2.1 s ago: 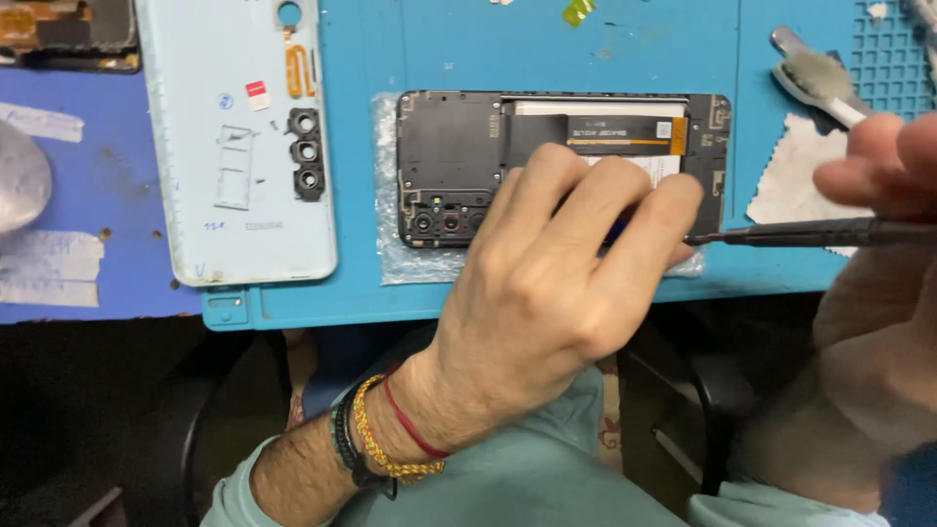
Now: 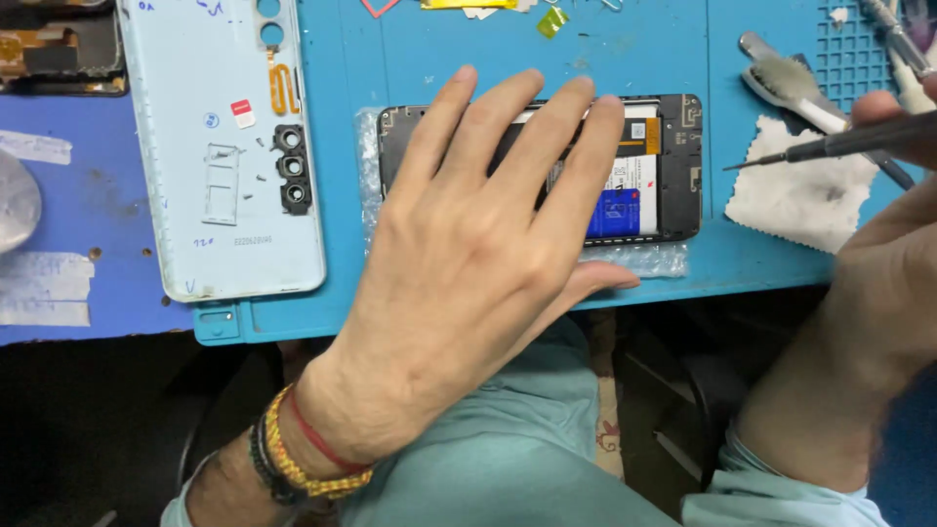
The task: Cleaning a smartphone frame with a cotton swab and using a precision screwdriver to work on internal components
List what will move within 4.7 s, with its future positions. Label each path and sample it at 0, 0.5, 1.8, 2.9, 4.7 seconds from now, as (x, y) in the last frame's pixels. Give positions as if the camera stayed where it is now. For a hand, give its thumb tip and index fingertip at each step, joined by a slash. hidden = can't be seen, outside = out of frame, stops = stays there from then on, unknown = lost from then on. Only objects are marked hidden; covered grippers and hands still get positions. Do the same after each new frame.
precision screwdriver: (846, 142) (787, 139) (815, 135) (788, 134) (813, 111)
opened black smartphone with exposed battery: (542, 173) (533, 200) (523, 196) (528, 201) (544, 208)
left hand: (629, 285)/(606, 106) (623, 301)/(612, 132) (702, 167)/(811, 100) (613, 145)/(628, 184) (616, 299)/(563, 173)
right hand: outside/(929, 103) (931, 114)/(848, 90) (902, 107)/(862, 74) (889, 119)/(836, 118) outside/(863, 53)

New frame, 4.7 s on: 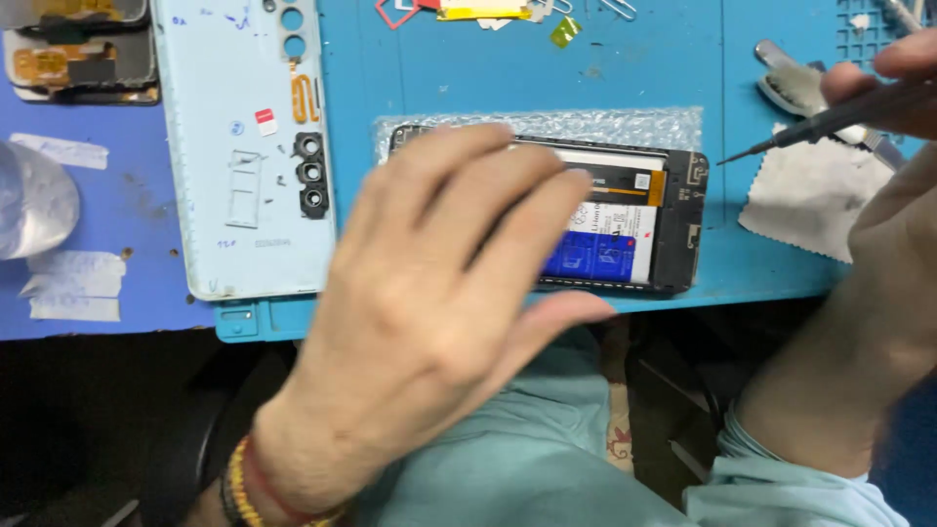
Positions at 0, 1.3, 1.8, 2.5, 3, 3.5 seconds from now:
precision screwdriver: (834, 119) (836, 118) (817, 131) (833, 126) (817, 133) (831, 137)
opened black smartphone with exposed battery: (553, 214) (536, 196) (531, 198) (538, 194) (531, 188) (545, 202)
left hand: (624, 305)/(573, 181) (841, 141)/(845, 98) (843, 152)/(799, 110) (791, 172)/(844, 101) (776, 223)/(799, 69) (666, 304)/(650, 165)
right hand: outside/(888, 60) outside/(875, 59) (921, 85)/(833, 70) (936, 91)/(883, 81) (900, 82)/(876, 93) outside/(898, 72)

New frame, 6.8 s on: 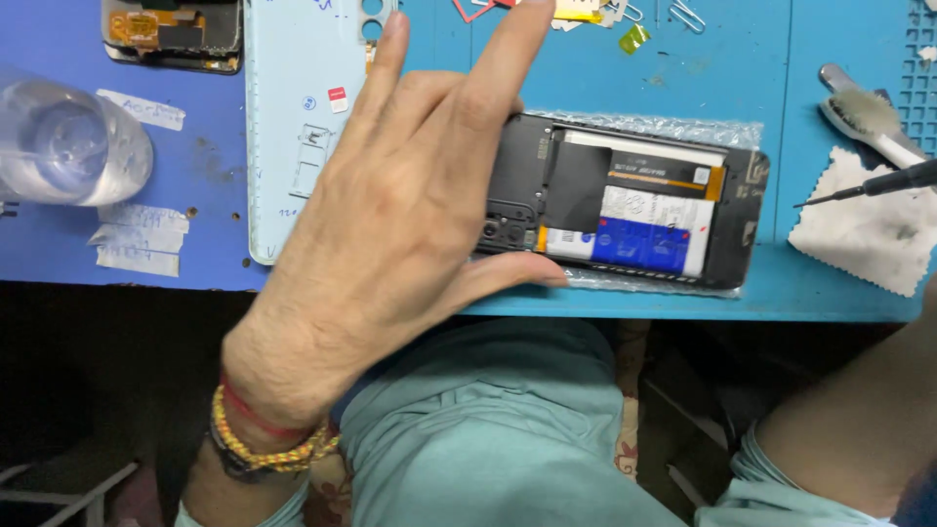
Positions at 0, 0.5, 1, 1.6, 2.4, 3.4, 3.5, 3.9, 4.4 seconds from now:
precision screwdriver: hidden (772, 203) (684, 185) (663, 181) (653, 193) (684, 177) (681, 191) (767, 168) (780, 172)
opened black smartphone with exposed battery: (600, 199) (583, 210) (569, 211) (557, 222) (583, 222) (603, 213) (606, 214) (607, 217) (601, 212)
left hand: (565, 295)/(524, 17) (531, 298)/(514, 101) (523, 292)/(505, 120) (620, 209)/(613, 192) (615, 228)/(633, 143) (549, 182)/(533, 209) (547, 176)/(536, 207) (548, 155)/(551, 207) (518, 147)/(506, 211)

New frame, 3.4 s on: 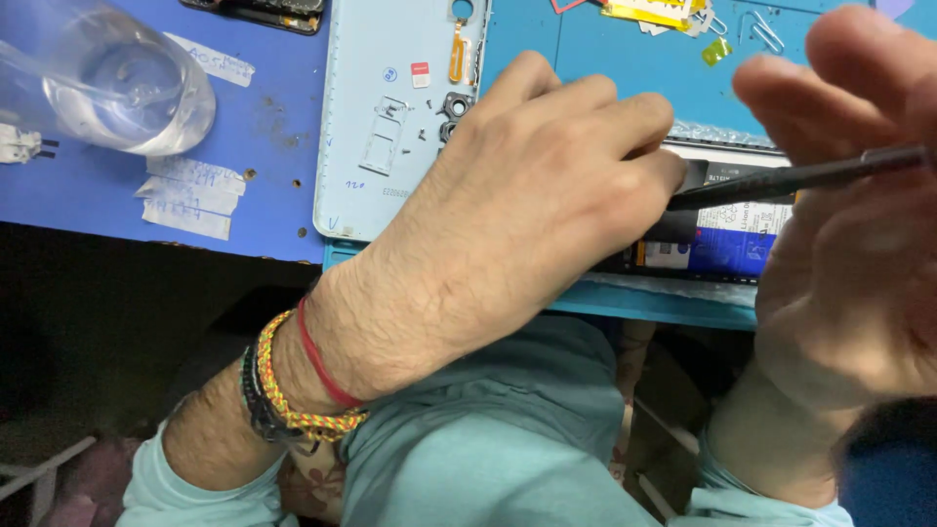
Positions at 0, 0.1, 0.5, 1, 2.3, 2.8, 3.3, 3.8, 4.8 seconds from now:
precision screwdriver: (791, 179) (782, 193) (830, 184) (830, 191) (825, 210) (776, 102) (768, 103) (793, 91) (789, 90)
left hand: (629, 174)/(613, 199) (628, 168)/(616, 197) (640, 146)/(633, 199) (612, 135)/(594, 197) (471, 129)/(452, 86) (576, 281)/(584, 122) (572, 286)/(579, 126) (574, 282)/(586, 126) (573, 284)/(590, 121)
right hand: (926, 179)/(870, 54) (910, 169)/(850, 78) outside/(929, 144) outside/(930, 141) outside/(913, 169) (906, 64)/(860, 55) (891, 64)/(849, 54) (912, 61)/(861, 29) (919, 53)/(870, 6)

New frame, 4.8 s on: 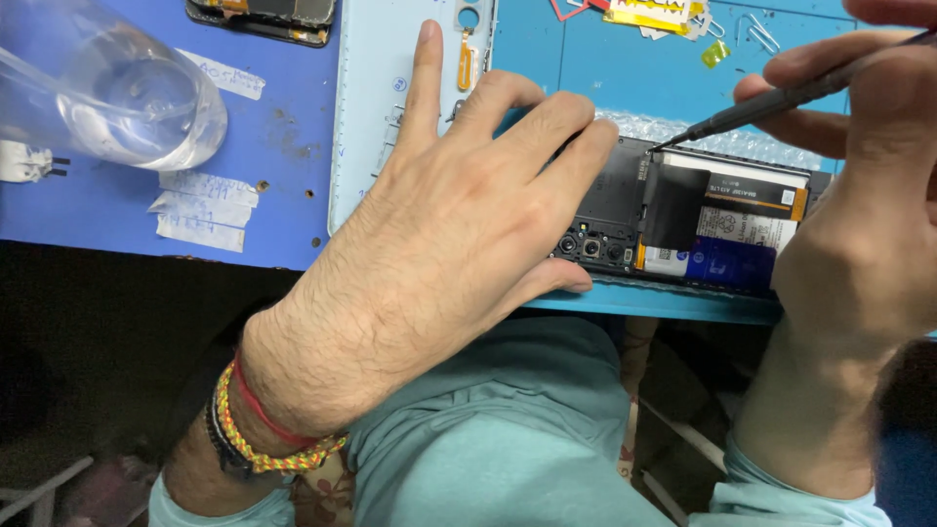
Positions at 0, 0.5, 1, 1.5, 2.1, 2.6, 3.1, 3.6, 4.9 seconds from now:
precision screwdriver: (783, 98) (773, 95) (777, 95) (774, 97) (767, 103) (769, 104) (770, 103) (771, 100) (824, 63)
left hand: (577, 289)/(590, 131) (574, 289)/(591, 127) (577, 289)/(592, 123) (579, 289)/(588, 127) (642, 273)/(624, 104) (747, 121)/(783, 79) (740, 138)/(778, 84) (745, 145)/(763, 84) (623, 131)/(625, 154)
right hand: (907, 63)/(856, 16) (810, 63)/(793, 43) (823, 67)/(792, 64) (823, 70)/(783, 72) (835, 61)/(785, 89) (833, 49)/(884, 27) (832, 48)/(920, 19) (847, 48)/(909, 9) (880, 60)/outside

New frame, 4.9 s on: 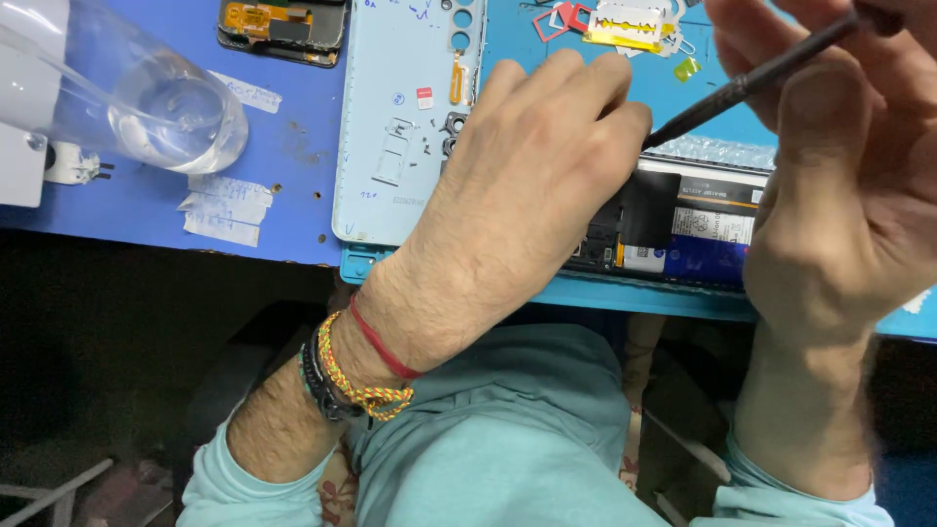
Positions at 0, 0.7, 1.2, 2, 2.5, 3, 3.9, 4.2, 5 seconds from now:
precision screwdriver: (761, 76) (784, 179) (776, 222) (733, 248) (710, 239) (708, 236) (716, 239) (701, 245) (705, 246)
opened black smartphone with exposed battery: (663, 215) (667, 218) (667, 218) (665, 213) (660, 202) (650, 184) (661, 188) (655, 193) (659, 198)
left hand: (598, 139)/(600, 160) (424, 83)/(415, 89) (540, 229)/(505, 152) (565, 282)/(537, 145) (587, 248)/(582, 132) (637, 241)/(677, 210) (675, 276)/(678, 201) (684, 274)/(663, 219) (685, 269)/(637, 222)
right hand: (803, 72)/outside (890, 159)/(885, 97) (885, 199)/(827, 186) (834, 215)/(784, 223) (744, 257)/(745, 173) unknown

